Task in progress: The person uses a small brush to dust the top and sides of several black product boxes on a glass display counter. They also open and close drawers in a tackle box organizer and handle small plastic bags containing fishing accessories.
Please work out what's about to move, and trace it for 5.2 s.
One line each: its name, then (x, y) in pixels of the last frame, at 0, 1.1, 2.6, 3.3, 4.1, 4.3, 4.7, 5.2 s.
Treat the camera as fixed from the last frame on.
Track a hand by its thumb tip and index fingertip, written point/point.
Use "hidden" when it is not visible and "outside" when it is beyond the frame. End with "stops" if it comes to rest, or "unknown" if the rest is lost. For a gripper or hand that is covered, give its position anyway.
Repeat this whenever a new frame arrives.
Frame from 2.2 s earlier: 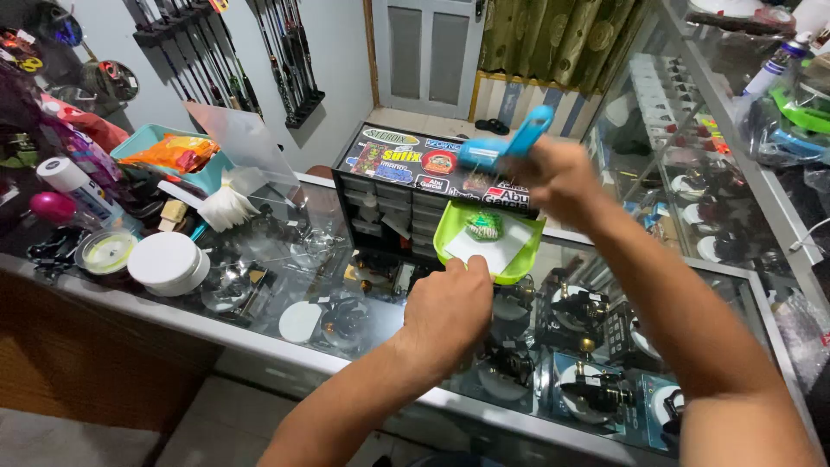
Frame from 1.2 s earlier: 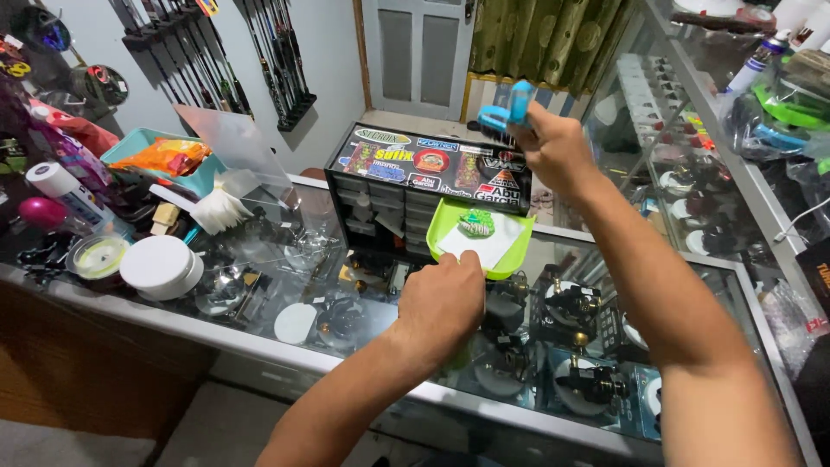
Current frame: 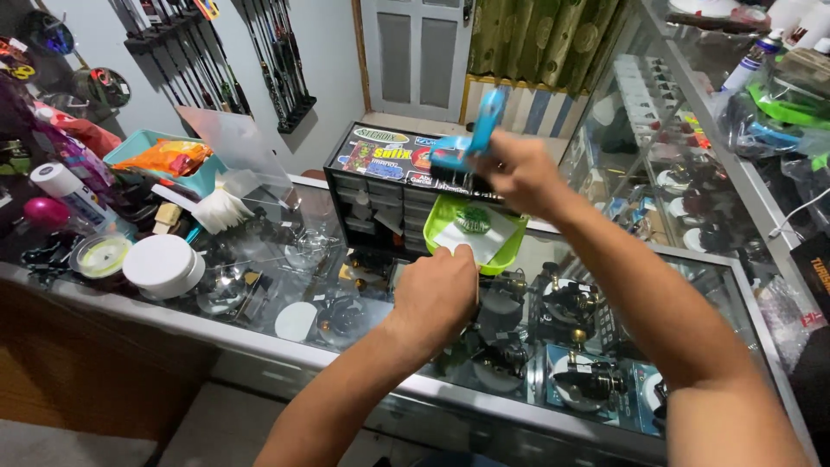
small blue hand brush: (467, 148) (482, 157) (540, 131) (481, 164) (495, 129) (498, 131) (473, 125) (478, 114)
green dustpan with white label: (475, 232) (475, 234) (473, 236) (478, 238) (498, 239) (490, 243) (435, 229) (435, 230)
left hand: (471, 271)/(454, 273) (474, 273)/(456, 276) (471, 276)/(455, 282) (474, 276)/(454, 279) (491, 283)/(474, 288) (481, 286)/(466, 289) (436, 267)/(419, 274) (434, 266)/(415, 275)
right hand: (465, 166)/(473, 160) (486, 171)/(489, 164) (534, 143)/(547, 143) (489, 171)/(485, 163) (501, 138)/(493, 128) (506, 141)/(495, 131) (479, 136)/(472, 128) (482, 121)/(475, 112)

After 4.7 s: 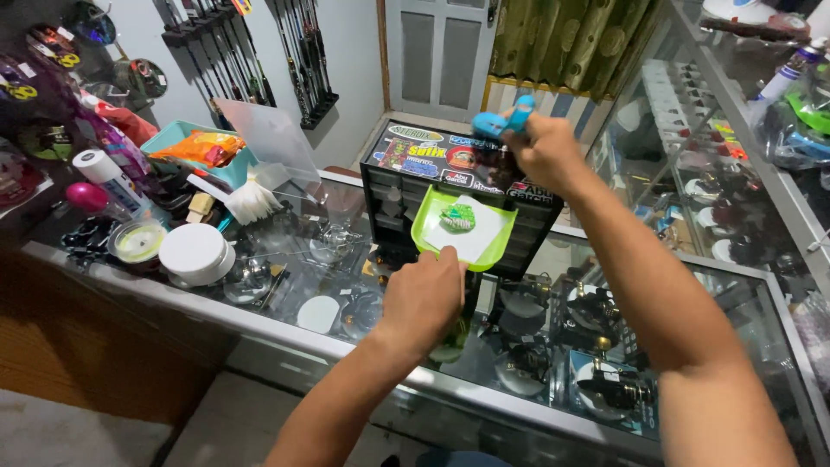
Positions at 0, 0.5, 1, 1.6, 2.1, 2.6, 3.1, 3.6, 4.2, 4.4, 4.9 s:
small blue hand brush: (503, 126) (509, 114) (503, 132) (465, 139) (443, 148) (418, 158) (410, 132) (387, 102) (383, 104) (391, 91) (378, 126)
green dustpan with white label: (463, 228) (463, 229) (465, 227) (457, 226) (435, 217) (423, 214) (399, 221) (374, 210) stops
left hand: (462, 266)/(444, 272) (461, 265)/(441, 273) (463, 265)/(444, 271) (451, 264)/(434, 271) (434, 256)/(416, 261) (419, 251)/(404, 256) (392, 259)/(377, 267) (370, 245)/(355, 251) (365, 245)/(352, 251) stops
right hand: (509, 137)/(502, 128) (513, 121)/(507, 112) (508, 144)/(499, 135) (470, 164)/(464, 151) (448, 161)/(433, 141) (423, 165)/(418, 164) (424, 137)/(416, 133) (399, 114)/(395, 108) (393, 116)/(393, 116) (393, 100)/(398, 98) (384, 131)/(386, 128)

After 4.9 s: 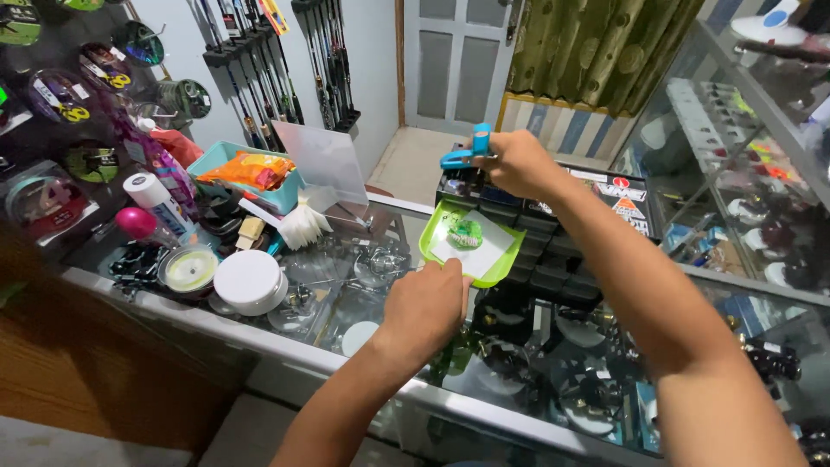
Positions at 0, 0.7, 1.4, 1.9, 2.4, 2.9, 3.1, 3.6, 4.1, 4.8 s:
small blue hand brush: (468, 157) (495, 128) (474, 124) (492, 137) (498, 129) (538, 126) (504, 137) (486, 139) (483, 147) (501, 149)
right hand: (475, 162)/(476, 159) (499, 146)/(490, 133) (480, 136)/(475, 127) (506, 153)/(507, 151) (503, 141)/(497, 134) (540, 140)/(538, 133) (504, 158)/(505, 152) (494, 149)/(485, 139) (485, 155)/(476, 152) (505, 163)/(497, 152)

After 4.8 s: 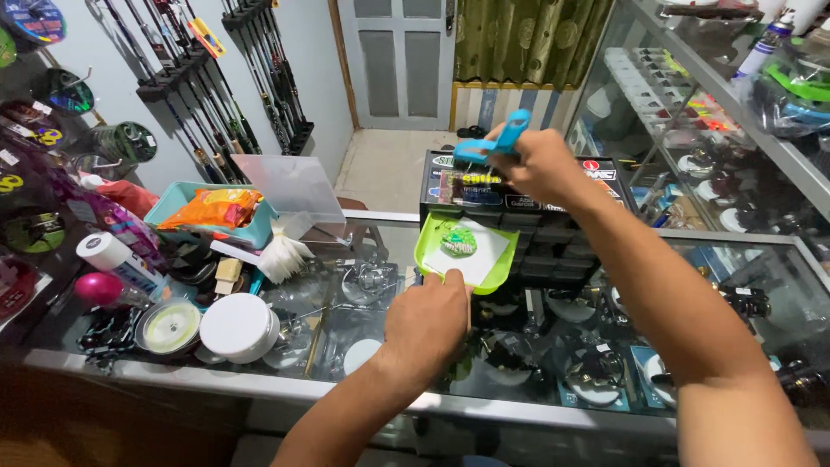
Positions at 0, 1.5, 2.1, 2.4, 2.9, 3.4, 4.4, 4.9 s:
small blue hand brush: (486, 148) (457, 163) (461, 183) (463, 174) (533, 140) (449, 181) (552, 165) (465, 217)
green dustpan with white label: (464, 250) (462, 250) (461, 250) (461, 250) (466, 252) (463, 251) (474, 257) (472, 265)
left hand: (466, 290)/(447, 295) (459, 289)/(441, 297) (457, 288)/(439, 296) (457, 288)/(440, 294) (462, 290)/(443, 295) (460, 291)/(444, 297) (470, 296)/(451, 299) (472, 305)/(456, 310)
right hand: (492, 162)/(482, 152) (468, 179)/(473, 178) (466, 194)/(459, 190) (474, 185)/(456, 175) (532, 156)/(537, 154) (453, 185)/(446, 180) (555, 185)/(547, 180) (482, 221)/(463, 210)

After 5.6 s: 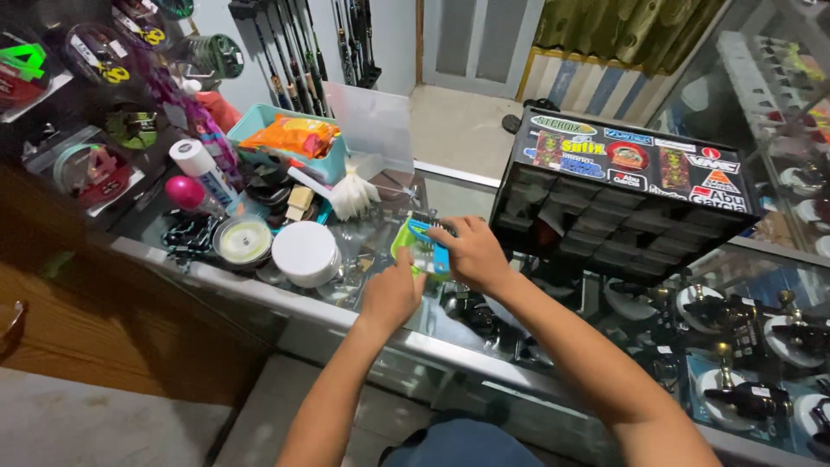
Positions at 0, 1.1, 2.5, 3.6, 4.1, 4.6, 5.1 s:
small blue hand brush: (432, 244) (357, 237) (749, 329) stops
green dustpan with white label: (420, 252) (349, 240) (757, 332) stops
black drawer organizer with stickers: (617, 197) (617, 197) (626, 206) (727, 226) (805, 245) (829, 250) outside
left hand: (423, 278)/(408, 266) (400, 271)/(391, 251) (549, 242)/(521, 208) (607, 259)/(601, 224) (659, 276)/(663, 236) (666, 289)/(673, 245) (668, 291)/(678, 245)
right hand: (451, 243)/(426, 231) (414, 258)/(399, 235) (672, 285)/(683, 281) (768, 305)/(787, 308) outside outside outside

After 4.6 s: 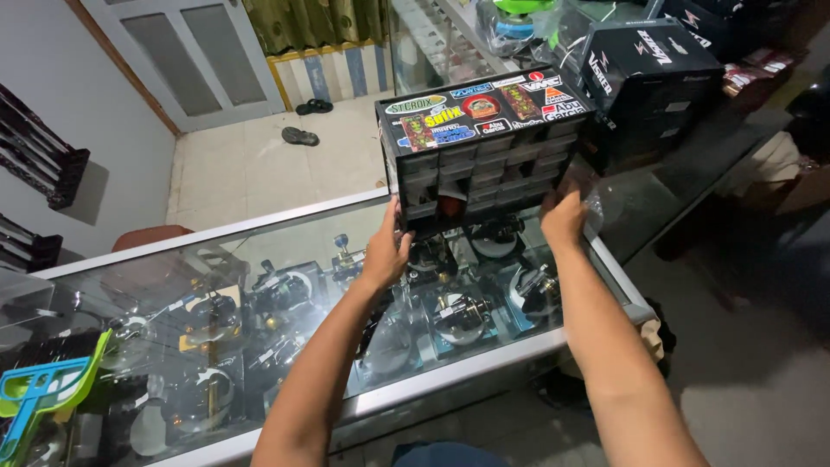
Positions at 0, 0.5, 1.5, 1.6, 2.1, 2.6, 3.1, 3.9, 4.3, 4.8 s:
black drawer organizer with stickers: (482, 148) (487, 145) (488, 147) (487, 145) (488, 146) (478, 155) (439, 171) (436, 163) (433, 161) (442, 164)
left hand: (410, 235)/(395, 196) (415, 235)/(400, 193) (415, 235)/(407, 228) (414, 236)/(406, 227) (412, 234)/(406, 227) (398, 245)/(394, 234) (376, 256)/(366, 253) (366, 243)/(357, 243) (368, 253)/(354, 239) (391, 263)/(376, 251)
right hand: (552, 189)/(559, 183) (559, 187)/(564, 183) (560, 190)/(565, 185) (560, 187)/(565, 183) (557, 190)/(562, 188) (543, 193)/(549, 192) (507, 203)/(513, 200) (508, 206)/(513, 203) (500, 201)/(507, 203) (513, 210)/(517, 208)

